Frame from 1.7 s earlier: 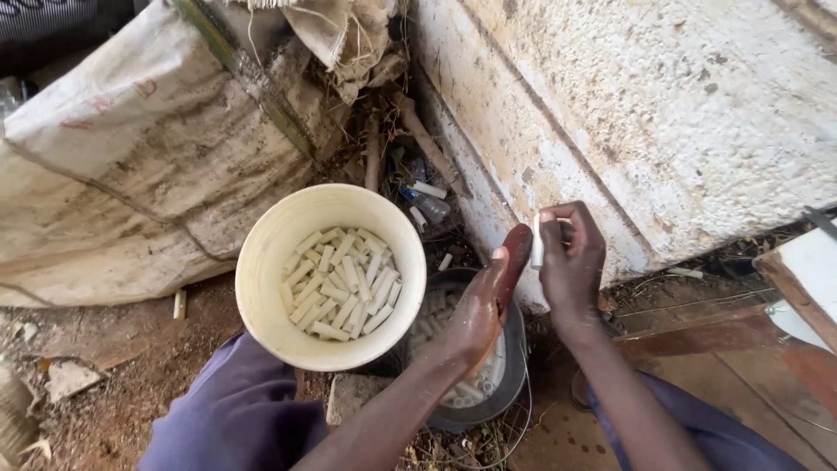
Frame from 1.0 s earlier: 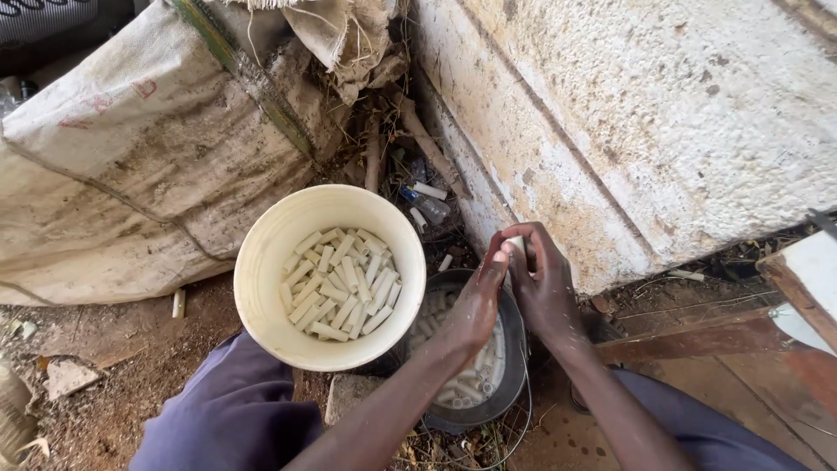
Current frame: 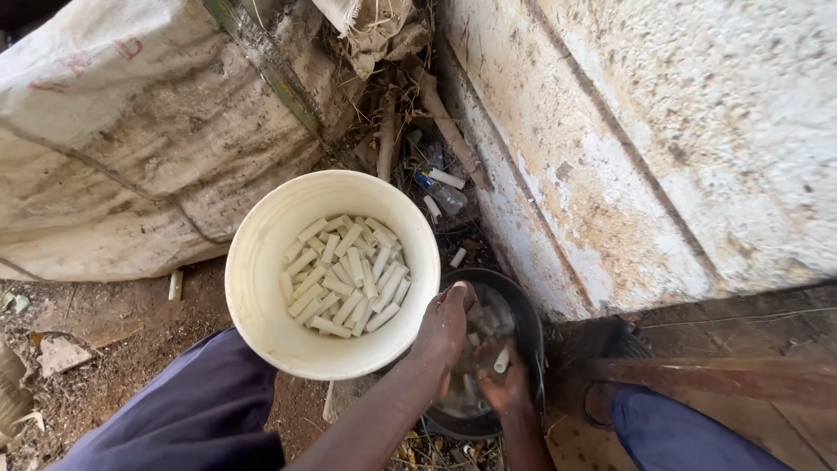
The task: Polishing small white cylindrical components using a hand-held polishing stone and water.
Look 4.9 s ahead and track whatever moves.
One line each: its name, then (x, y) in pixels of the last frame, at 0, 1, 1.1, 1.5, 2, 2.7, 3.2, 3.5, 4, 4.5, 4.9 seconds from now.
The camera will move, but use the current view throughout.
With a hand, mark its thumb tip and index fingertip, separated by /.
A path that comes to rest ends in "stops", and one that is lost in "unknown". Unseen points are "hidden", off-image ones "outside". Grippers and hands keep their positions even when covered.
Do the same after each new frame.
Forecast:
dark red polishing stone: (463, 293) hidden hidden hidden (498, 288) (491, 284) (486, 287) (483, 287) (479, 290) (489, 282) (498, 274)
small white cylinder: (502, 358) (523, 335) (517, 349) hidden hidden hidden hidden (484, 349) (484, 347) (532, 327) (566, 328)
left hand: (457, 284)/(450, 295) (492, 328)/(503, 328) (491, 324)/(492, 313) (511, 300)/(508, 290) (507, 304)/(509, 314) (507, 294)/(498, 289) (495, 295)/(498, 283) (492, 295)/(500, 305) (485, 298)/(494, 289) (490, 329)/(511, 336) (530, 335)/(521, 328)
right hand: (506, 342)/(495, 339) (527, 318)/(508, 322) (532, 326)/(503, 339) (456, 345)/(457, 338) (461, 378)/(459, 354) (481, 334)/(475, 321) (485, 332)/(475, 324) (486, 328)/(480, 324) (492, 334)/(481, 341) (541, 296)/(502, 325) (548, 320)/(531, 309)

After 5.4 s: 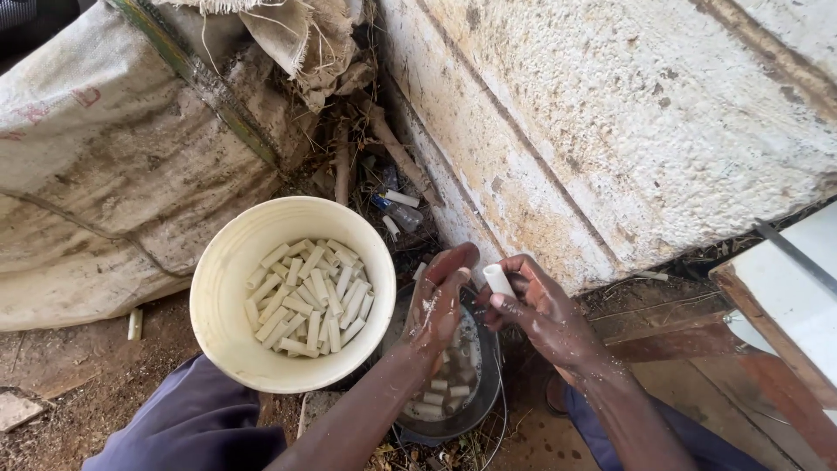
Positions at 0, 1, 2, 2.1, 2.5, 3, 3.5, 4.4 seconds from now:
dark red polishing stone: (451, 263) (463, 259) (458, 255) (462, 254) (468, 259) (458, 259) (468, 253) (468, 254)
small white cylinder: (500, 284) (480, 277) (518, 253) (518, 254) (515, 259) (474, 283) (479, 279) (522, 249)
small white cylinder: hidden hidden (515, 313) (510, 314) (517, 311) (490, 310) hidden hidden
left hand: (478, 263)/(474, 242) (451, 257)/(466, 251) (437, 246)/(455, 239) (438, 247)/(459, 239) (453, 251)/(468, 248) (444, 238)/(462, 247) (451, 254)/(456, 256) (459, 243)/(461, 240)
right hand: (496, 297)/(495, 276) (462, 284)/(464, 276) (511, 253)/(515, 243) (521, 249)/(517, 241) (504, 253)/(513, 244) (454, 283)/(464, 276) (458, 278)/(467, 271) (520, 252)/(517, 243)

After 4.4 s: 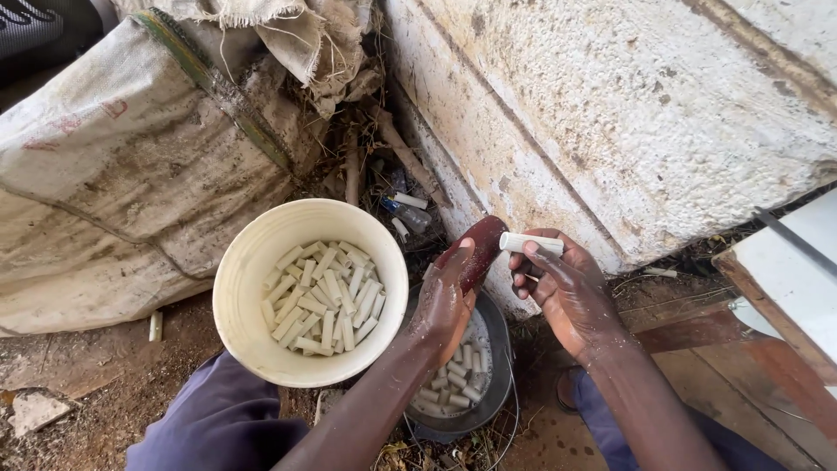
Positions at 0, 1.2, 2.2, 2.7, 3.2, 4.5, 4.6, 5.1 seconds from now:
dark red polishing stone: (479, 251) (471, 259) (468, 259) (470, 268) (471, 253) (476, 263) (476, 260) (472, 254)
small white cylinder: (531, 245) (506, 265) (478, 280) (503, 269) (505, 271) (509, 258) (497, 273) (504, 254)
left hand: (470, 240)/(471, 238) (459, 246)/(474, 240) (452, 254)/(456, 255) (462, 243)/(459, 246) (461, 244)/(467, 244) (468, 247)/(476, 246) (464, 255)/(479, 251) (465, 268)/(471, 260)
right hand: (528, 247)/(526, 239) (494, 265)/(500, 263) (472, 289)/(474, 289) (491, 270)/(505, 275) (492, 272)/(503, 268) (499, 261)/(503, 258) (491, 286)/(489, 278) (502, 256)/(514, 247)

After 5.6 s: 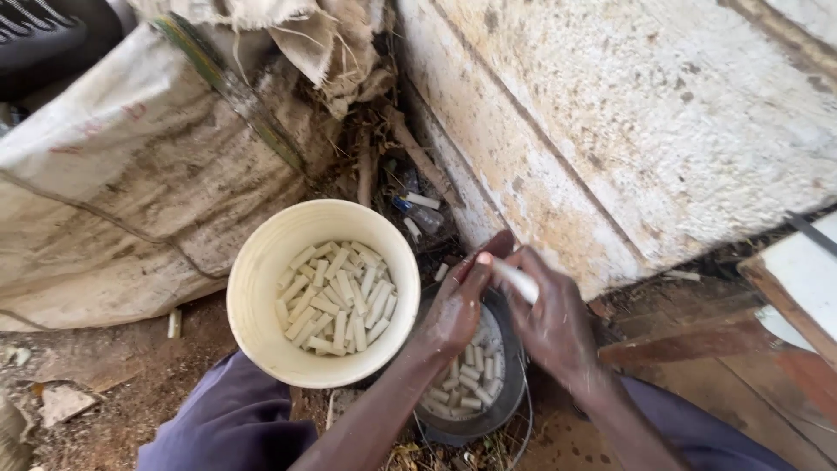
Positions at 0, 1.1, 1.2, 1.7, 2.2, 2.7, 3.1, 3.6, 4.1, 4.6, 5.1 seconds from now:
dark red polishing stone: (493, 254) (495, 254) (496, 252) (491, 270) (503, 275) (505, 263) (490, 259) (499, 259) (488, 258) (497, 258) (508, 275)
small white cylinder: (513, 277) (552, 250) (534, 263) (566, 255) (551, 267) (508, 293) (534, 271) (517, 288) (558, 255) (543, 272) (527, 290)
left hand: (483, 261)/(493, 250) (490, 253)/(489, 248) (497, 239)/(497, 232) (465, 277)/(476, 268) (501, 279)/(500, 271) (474, 263)/(494, 281) (483, 273)/(480, 271) (492, 263)/(496, 273) (482, 260)/(482, 264) (515, 255)/(521, 227) (488, 273)/(502, 264)
right hand: (505, 288)/(496, 279) (557, 245)/(540, 237) (526, 265)/(523, 256) (556, 249)/(557, 247) (560, 256)/(545, 252) (504, 295)/(502, 293) (534, 266)/(525, 267) (530, 262)/(530, 260) (550, 247)/(548, 249) (547, 276)/(533, 263) (522, 295)/(517, 271)

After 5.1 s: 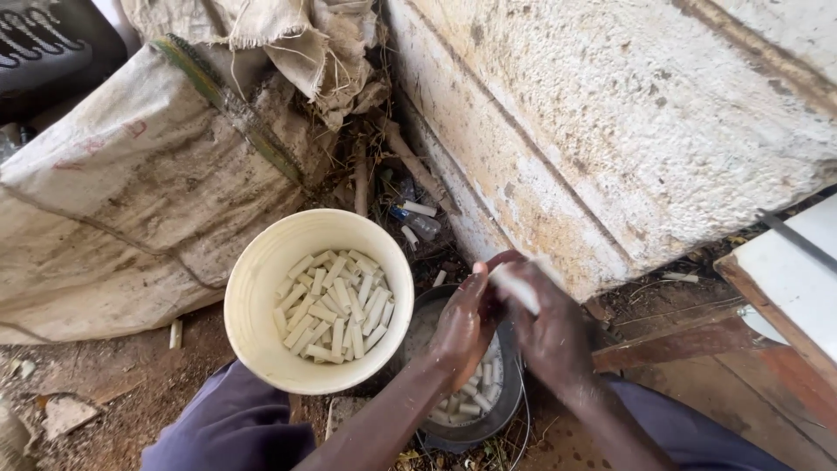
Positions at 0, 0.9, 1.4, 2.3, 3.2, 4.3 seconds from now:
dark red polishing stone: (498, 273) (487, 256) (484, 267) (484, 263) (479, 261) (467, 266)
small white cylinder: (517, 288) (500, 296) (542, 262) (514, 268) (498, 288) (495, 266)
left hand: (477, 271)/(493, 263) (470, 258)/(472, 262) (456, 256)/(470, 257) (457, 251)/(468, 261) (461, 245)/(475, 264) (446, 242)/(470, 248)
right hand: (511, 293)/(506, 270) (497, 298)/(493, 279) (553, 255)/(541, 253) (497, 269)/(512, 263) (478, 287)/(474, 286) (489, 279)/(486, 265)

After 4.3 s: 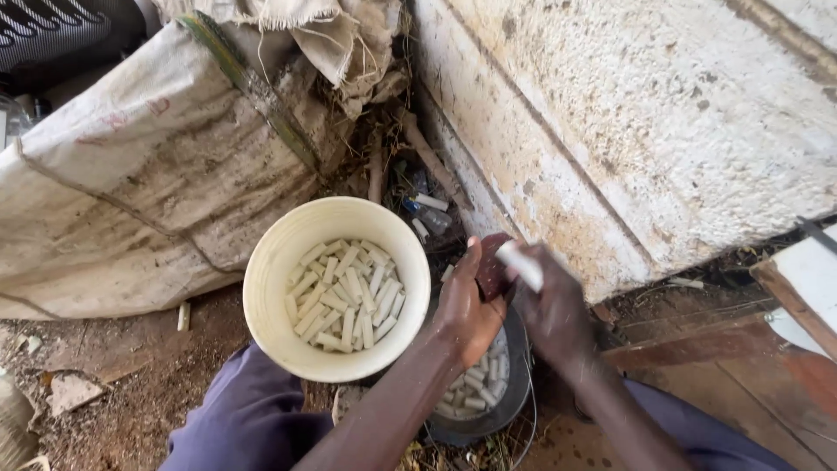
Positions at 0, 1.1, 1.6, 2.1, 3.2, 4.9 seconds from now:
dark red polishing stone: (493, 264) (511, 252) (511, 263) (500, 260) (500, 273) hidden
small white cylinder: (521, 266) (575, 248) (543, 275) (571, 263) (524, 266) hidden
left hand: (473, 240)/(497, 247) (494, 258)/(502, 270) (524, 252)/(530, 231) (502, 262)/(494, 256) (487, 250)/(502, 247) (425, 348)/(446, 336)
right hand: (514, 278)/(512, 264) (569, 250)/(569, 240) (521, 278)/(521, 270) (560, 270)/(560, 251) (518, 274)/(516, 261) (451, 407)/(456, 401)

